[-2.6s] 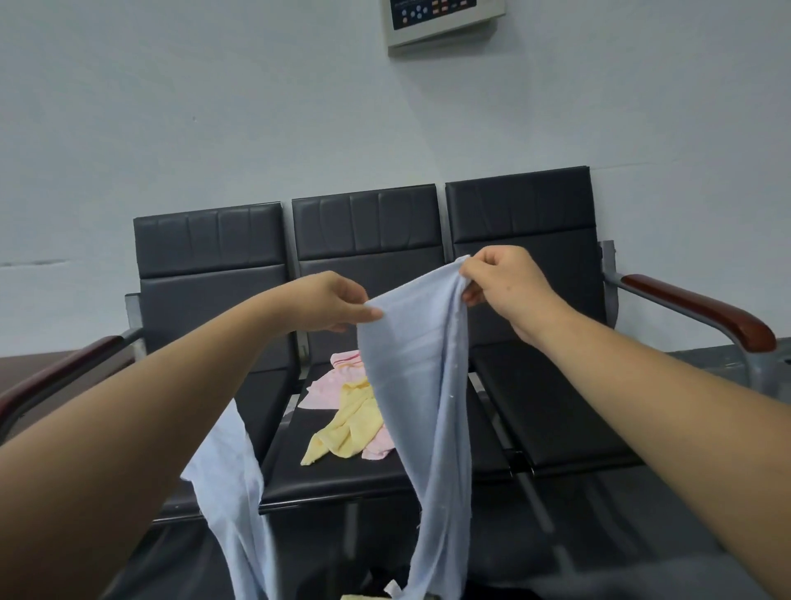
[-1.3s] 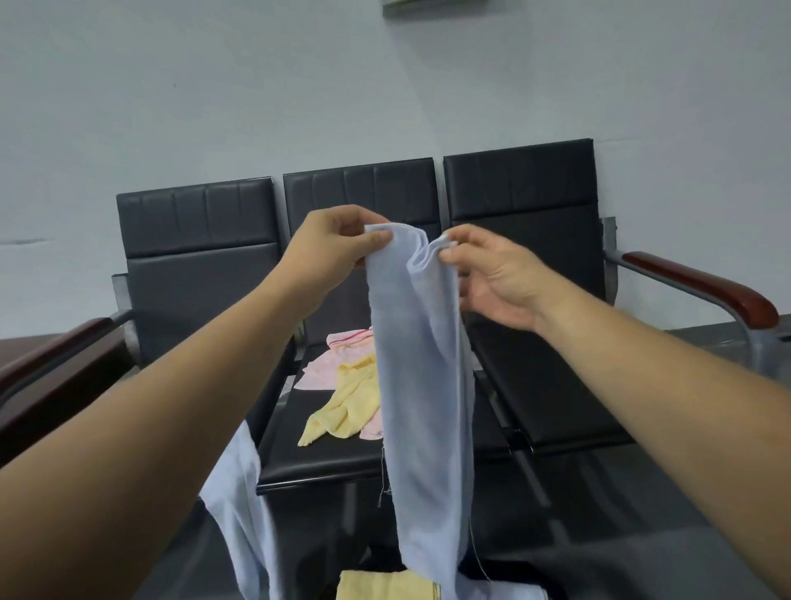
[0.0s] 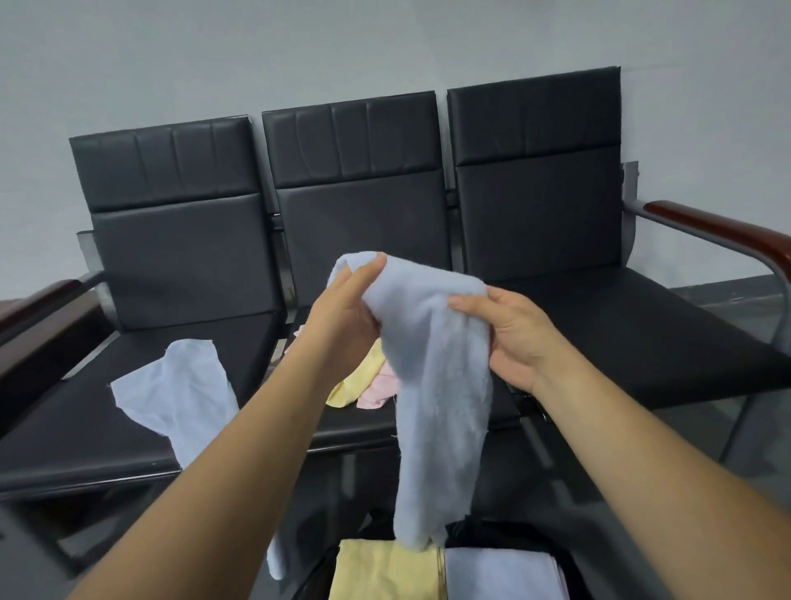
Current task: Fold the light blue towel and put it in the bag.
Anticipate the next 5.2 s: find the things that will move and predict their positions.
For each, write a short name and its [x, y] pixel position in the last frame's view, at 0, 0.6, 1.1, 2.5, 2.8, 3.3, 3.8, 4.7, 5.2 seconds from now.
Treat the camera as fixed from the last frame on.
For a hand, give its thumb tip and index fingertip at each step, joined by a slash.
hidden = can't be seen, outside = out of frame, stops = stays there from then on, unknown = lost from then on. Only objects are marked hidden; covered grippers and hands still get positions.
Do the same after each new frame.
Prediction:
light blue towel: [433, 371] [449, 402] [402, 402] [427, 401] [435, 418] [438, 382] [430, 410] [446, 394] [453, 383]
left hand: [388, 261]/[393, 260] [407, 336]/[425, 335] [379, 329]/[389, 317] [367, 321]/[386, 324] [372, 328]/[378, 318] [360, 307]/[370, 304] [426, 350]/[414, 335] [393, 349]/[398, 353] [401, 339]/[398, 332]
right hand: [448, 302]/[441, 298] [466, 317]/[460, 321] [449, 340]/[440, 336] [473, 319]/[463, 320] [483, 324]/[477, 319] [467, 308]/[472, 277] [439, 322]/[457, 278] [463, 351]/[462, 328] [487, 347]/[492, 326]

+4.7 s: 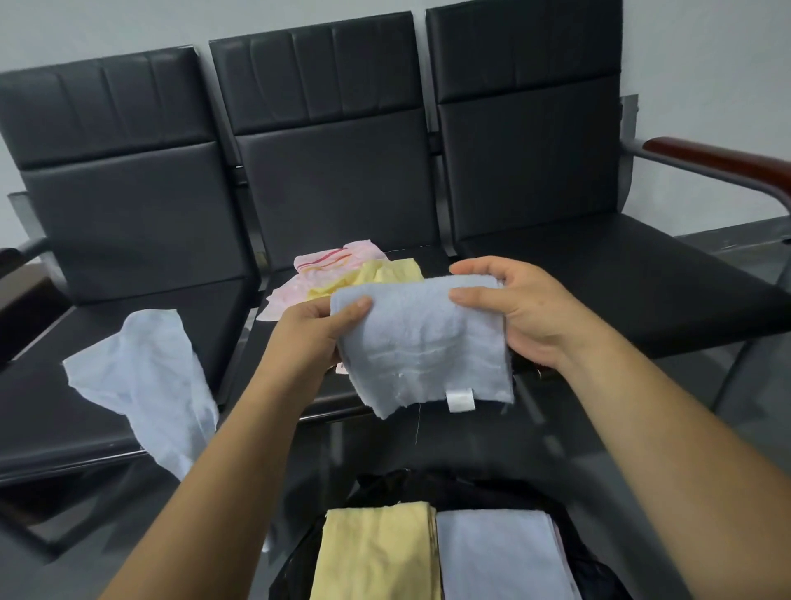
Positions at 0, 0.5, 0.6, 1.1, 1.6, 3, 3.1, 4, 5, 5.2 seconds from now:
light blue towel: [424, 343] [432, 324] [435, 326] [495, 352] [524, 513] hidden hidden [493, 525] stops
light blue towel: [151, 384] [151, 384] [151, 384] [151, 384] [151, 384] [151, 384] [149, 391] [150, 329] [344, 416] [342, 407]
left hand: [368, 303]/[375, 309] [375, 290]/[373, 283] [379, 291]/[378, 275] [404, 313]/[413, 294] [460, 486]/[464, 459] [153, 396]/[103, 411] [157, 391]/[112, 422] [149, 261]/[162, 254] [333, 219]/[330, 244] [335, 279]/[331, 274]
right hand: [451, 301]/[448, 275] [478, 297]/[483, 272] [486, 292]/[486, 277] [534, 293]/[508, 307] [547, 480]/[553, 484] [216, 374]/[215, 377] [201, 386]/[206, 390] [240, 242]/[246, 263] [334, 275]/[325, 268] [353, 208]/[354, 224]

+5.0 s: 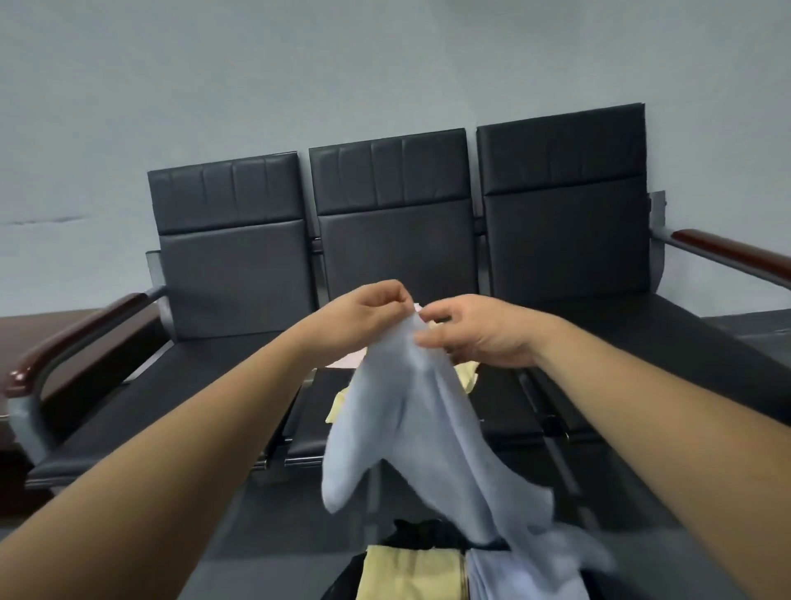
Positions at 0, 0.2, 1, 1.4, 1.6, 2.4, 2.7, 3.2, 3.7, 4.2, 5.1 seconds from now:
light blue towel: [426, 427] [426, 422] [404, 419] [419, 401] [425, 408] [425, 402] [410, 409] [434, 391] [416, 377] [427, 388] [412, 396]
left hand: [412, 307]/[409, 322] [414, 347]/[406, 341] [385, 337]/[388, 340] [384, 362]/[383, 364] [360, 368]/[355, 374] [390, 316]/[392, 312] [401, 293]/[384, 306] [370, 324]/[352, 336] [366, 259]/[357, 265] [396, 240]/[395, 243] [389, 257]/[409, 260]
right hand: [411, 343]/[403, 337] [425, 300]/[425, 310] [428, 279]/[435, 291] [462, 249]/[459, 262] [482, 252]/[476, 258] [459, 293]/[440, 296] [398, 318]/[415, 329] [458, 269]/[468, 279] [465, 246]/[466, 241] [419, 243]/[416, 240] [451, 291]/[427, 310]

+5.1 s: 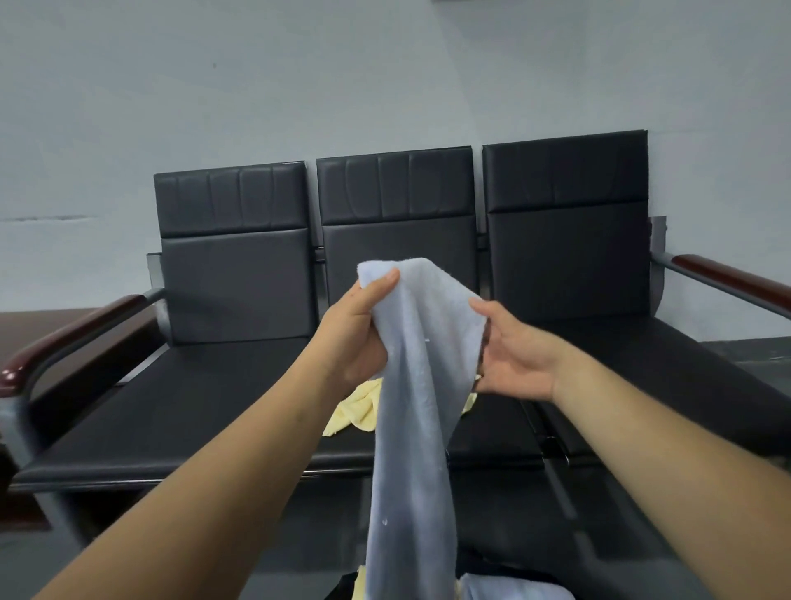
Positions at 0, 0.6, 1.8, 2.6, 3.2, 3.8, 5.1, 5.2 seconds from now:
light blue towel: [417, 414] [453, 391] [471, 402] [452, 432] [452, 404] [437, 274] [440, 420] [440, 420]
left hand: [399, 274]/[417, 277] [424, 375]/[423, 374] [402, 342]/[410, 342] [403, 340]/[404, 319] [393, 330]/[390, 311] [391, 191]/[384, 195] [417, 365]/[401, 372] [417, 378]/[396, 389]
right hand: [459, 310]/[433, 327] [447, 262]/[443, 263] [479, 301]/[463, 303] [488, 323]/[476, 320] [487, 306]/[485, 302] [477, 193]/[481, 193] [464, 384]/[471, 392] [470, 384]/[479, 393]

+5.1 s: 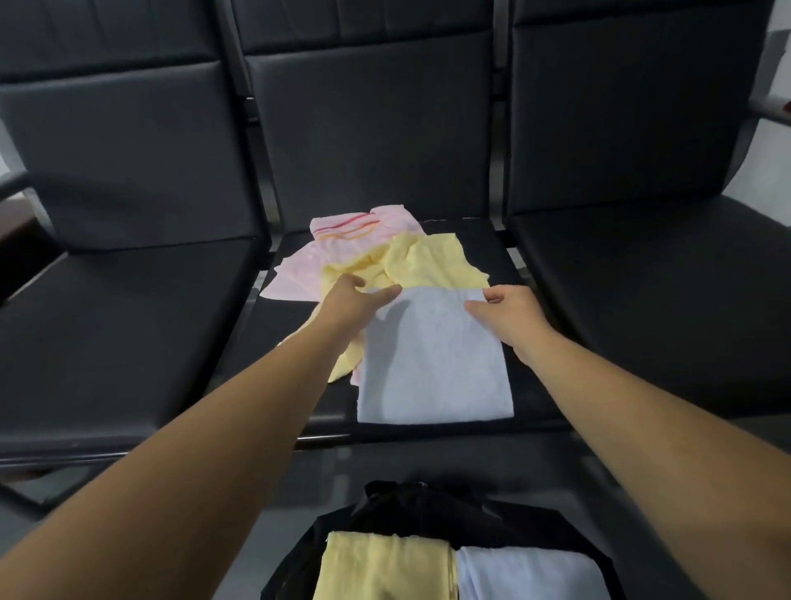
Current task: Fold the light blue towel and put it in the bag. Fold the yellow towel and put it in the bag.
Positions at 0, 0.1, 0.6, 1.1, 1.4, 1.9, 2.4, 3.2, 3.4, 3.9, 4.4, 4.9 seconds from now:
light blue towel: [433, 355] [433, 356] [443, 364] [506, 441] [570, 598] outside outside stops
yellow towel: [402, 266] [402, 266] [402, 266] [402, 266] [402, 266] [402, 266] [402, 266] [402, 266] [341, 317] [466, 262] hidden hidden
left hand: [398, 285]/[375, 293] [399, 304]/[368, 320] [411, 324]/[402, 328] [457, 377]/[449, 372] [512, 523]/[501, 500] outside [465, 510]/[464, 524] [356, 360]/[350, 340] [352, 368]/[351, 352] [450, 284]/[408, 209] outside unknown
right hand: [470, 310]/[479, 320] [479, 310]/[493, 323] [465, 316]/[478, 329] [548, 384]/[541, 373] [595, 532]/[590, 527] outside [594, 489]/[588, 496] [443, 328]/[455, 299] [467, 329]/[467, 331] [508, 146]/[500, 150] outside/[661, 3] unknown

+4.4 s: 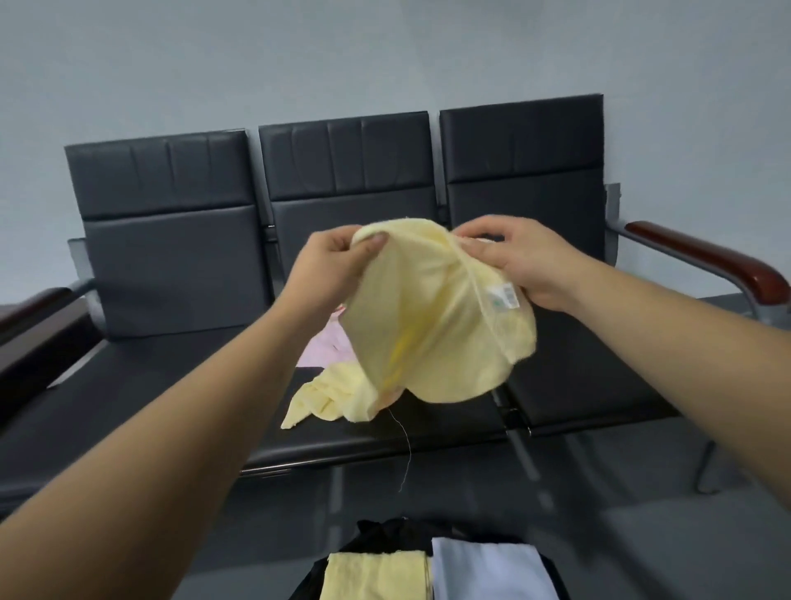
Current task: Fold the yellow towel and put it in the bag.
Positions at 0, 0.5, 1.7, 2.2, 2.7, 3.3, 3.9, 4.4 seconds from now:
yellow towel: [426, 315] [398, 289] [423, 391] [433, 398] [427, 378] [409, 335] [427, 392] [432, 386]
left hand: [384, 236]/[394, 249] [399, 49]/[426, 55] [296, 208]/[301, 198] [394, 192]/[391, 208] [383, 264]/[374, 275] [337, 108]/[330, 98] [386, 175]/[378, 185] [407, 370]/[400, 374]
right hand: [457, 243]/[451, 243] [478, 90]/[470, 108] [588, 193]/[586, 181] [433, 163]/[435, 191] [486, 138]/[470, 160] [497, 78]/[491, 71] [425, 194]/[433, 190] [429, 176]/[447, 162]

